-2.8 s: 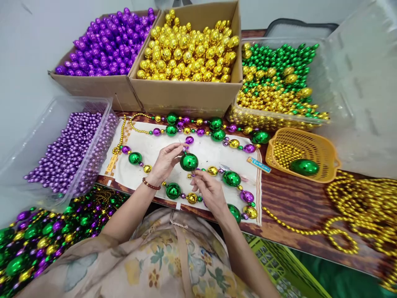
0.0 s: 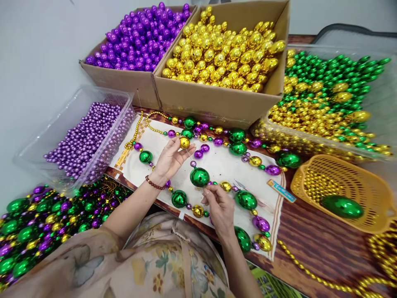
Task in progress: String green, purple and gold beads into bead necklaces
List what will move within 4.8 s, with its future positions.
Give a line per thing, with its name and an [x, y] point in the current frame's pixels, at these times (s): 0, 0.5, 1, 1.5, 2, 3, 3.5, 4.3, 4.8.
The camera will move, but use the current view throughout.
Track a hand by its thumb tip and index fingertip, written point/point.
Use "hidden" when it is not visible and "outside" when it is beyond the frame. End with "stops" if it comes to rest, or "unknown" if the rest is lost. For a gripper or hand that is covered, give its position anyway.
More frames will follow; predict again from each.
long beading needle: [198, 175] [196, 169] [195, 166] [212, 146] [220, 131] [264, 94] [226, 113] [230, 45] [222, 70]
large green bead: [200, 177] [197, 172] [196, 171] [199, 176] [195, 178] [198, 178] [205, 185] [203, 187] [203, 195]
medium gold bead: [184, 143] [189, 150] [191, 150] [209, 158] [205, 163] [201, 161] [207, 167] [204, 165] [195, 173]
thin gold bead strand: [136, 132] [136, 132] [136, 132] [136, 132] [136, 132] [136, 132] [136, 132] [138, 124] [138, 120]
left hand: [182, 138]/[181, 140] [187, 148]/[187, 144] [188, 142]/[189, 144] [213, 153]/[212, 152] [211, 156]/[209, 158] [205, 161]/[205, 157] [215, 168]/[216, 158] [210, 164]/[209, 168] [205, 168]/[202, 161]
right hand: [206, 189]/[204, 192] [202, 186]/[201, 185] [200, 181]/[206, 180] [209, 140]/[210, 145] [208, 147]/[211, 149] [253, 120]/[242, 131] [218, 135]/[215, 139] [214, 75]/[221, 88] [221, 92]/[221, 105]

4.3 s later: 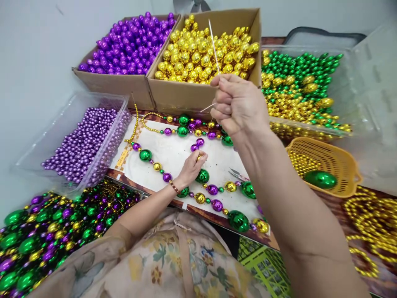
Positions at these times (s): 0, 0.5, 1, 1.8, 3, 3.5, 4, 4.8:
long beading needle: [214, 47] [209, 68] [230, 92] hidden [222, 152] [209, 152] [223, 141] [211, 156]
large green bead: [202, 176] [204, 186] stops
medium gold bead: [201, 156] [193, 164] [213, 175] stops
small green bead: hidden hidden hidden hidden [202, 130] [196, 133] [226, 157] [217, 165]
medium purple bead: [194, 148] [194, 148] [194, 148] [194, 148] [194, 148] [194, 148] [194, 148] [193, 139]
left hand: [207, 154]/[206, 158] [202, 158]/[199, 153] [203, 140]/[199, 148] [286, 101]/[282, 103] [202, 129]/[202, 129] [195, 130]/[200, 129] [193, 143]/[194, 141] [196, 140]/[195, 134]
right hand: [204, 72]/[210, 83] [210, 86]/[211, 97] [224, 113]/[217, 120] [219, 172]/[210, 168] [232, 167]/[223, 166] [222, 172]/[215, 170] [227, 164]/[223, 164] [220, 171]/[217, 170]

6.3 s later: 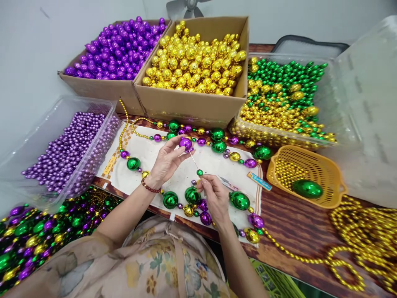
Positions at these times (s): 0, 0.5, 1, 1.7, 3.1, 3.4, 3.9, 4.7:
long beading needle: [194, 161] [204, 159] [217, 163] [224, 160] [189, 154] [179, 150] [183, 139] [204, 119]
small green bead: [200, 172] [209, 170] [223, 180] [229, 174] [194, 161] [183, 158] hidden hidden
medium purple bead: [185, 145] [204, 160] [218, 170] [224, 165] [189, 153] [180, 151] [182, 157] [182, 167]
left hand: [186, 147]/[185, 138] [196, 148]/[202, 147] [270, 119]/[274, 123] [281, 116]/[280, 117] [179, 140]/[181, 137] [173, 138]/[178, 139] [186, 142]/[185, 149] [190, 159]/[191, 161]
right hand: [203, 179]/[200, 180] [210, 175]/[206, 177] [227, 182]/[220, 187] [231, 179]/[225, 181] [198, 166]/[197, 167] [182, 160]/[186, 153] [182, 139]/[183, 143] [192, 136]/[195, 140]

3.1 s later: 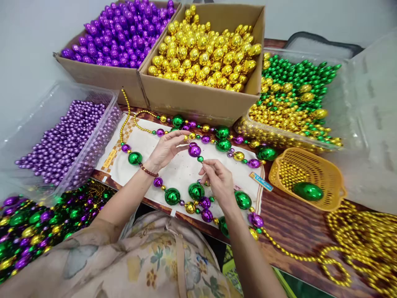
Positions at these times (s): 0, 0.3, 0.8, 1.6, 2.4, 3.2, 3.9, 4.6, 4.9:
long beading needle: [194, 151] [183, 146] [189, 135] [214, 115] [184, 121] [192, 134] [209, 120] hidden hidden
unfinished multicolor bead necklace: [190, 207] [190, 207] [190, 207] [190, 207] [188, 206] [190, 206] [187, 218] [189, 221] [185, 225]
small green bead: [200, 159] [188, 155] hidden hidden hidden hidden hidden hidden hidden
medium purple bead: [194, 151] [185, 147] [186, 154] [186, 164] [184, 159] [184, 159] [197, 166] [212, 162] [202, 163]
thin gold bead strand: [128, 117] [128, 117] [128, 117] [128, 117] [122, 125] [127, 125] [102, 168] [98, 198] [98, 198]
left hand: [187, 137]/[189, 133] [179, 133]/[184, 135] [191, 138]/[190, 146] [195, 156]/[195, 159] [136, 96]/[128, 83] [127, 100]/[131, 99] [102, 134]/[106, 134] [222, 159]/[220, 165] [209, 160]/[208, 165]
right hand: [204, 164]/[202, 165] [187, 157]/[190, 150] [188, 135]/[188, 140] [200, 133]/[201, 137] [180, 140]/[181, 146] [189, 154]/[188, 159] [204, 145]/[202, 146] [267, 98]/[258, 114] outside/[369, 61]

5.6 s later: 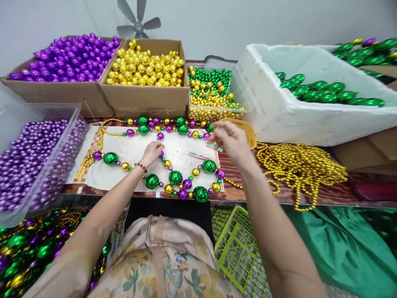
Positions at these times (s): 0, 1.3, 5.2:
unfinished multicolor bead necklace: [169, 189] [175, 187] [164, 172]
large green bead: [243, 143] [243, 143] [158, 164]
right hand: [213, 129]/[212, 127] [196, 162]/[189, 161] unknown

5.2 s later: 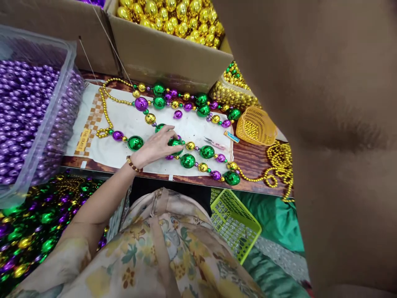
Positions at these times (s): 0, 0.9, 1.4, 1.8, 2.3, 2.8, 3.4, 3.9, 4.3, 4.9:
long beading needle: hidden hidden outside [210, 33] [213, 117] [230, 127] outside [204, 31] [188, 30] [142, 39]
unfinished multicolor bead necklace: [188, 161] [174, 155] [174, 150] [178, 149] [188, 148] [188, 148] [181, 151] [170, 154] [168, 152] [166, 153]
large green bead: [175, 147] [159, 138] [111, 109] [125, 97] [217, 92] [254, 125] [258, 135] stops
left hand: [182, 148]/[177, 142] [164, 137]/[159, 133] [114, 108]/[108, 103] [130, 98]/[122, 89] [219, 100]/[227, 83] [257, 128]/[263, 120] [157, 91]/[156, 97] [132, 97]/[127, 101] [122, 90]/[119, 99] [120, 104]/[119, 106]

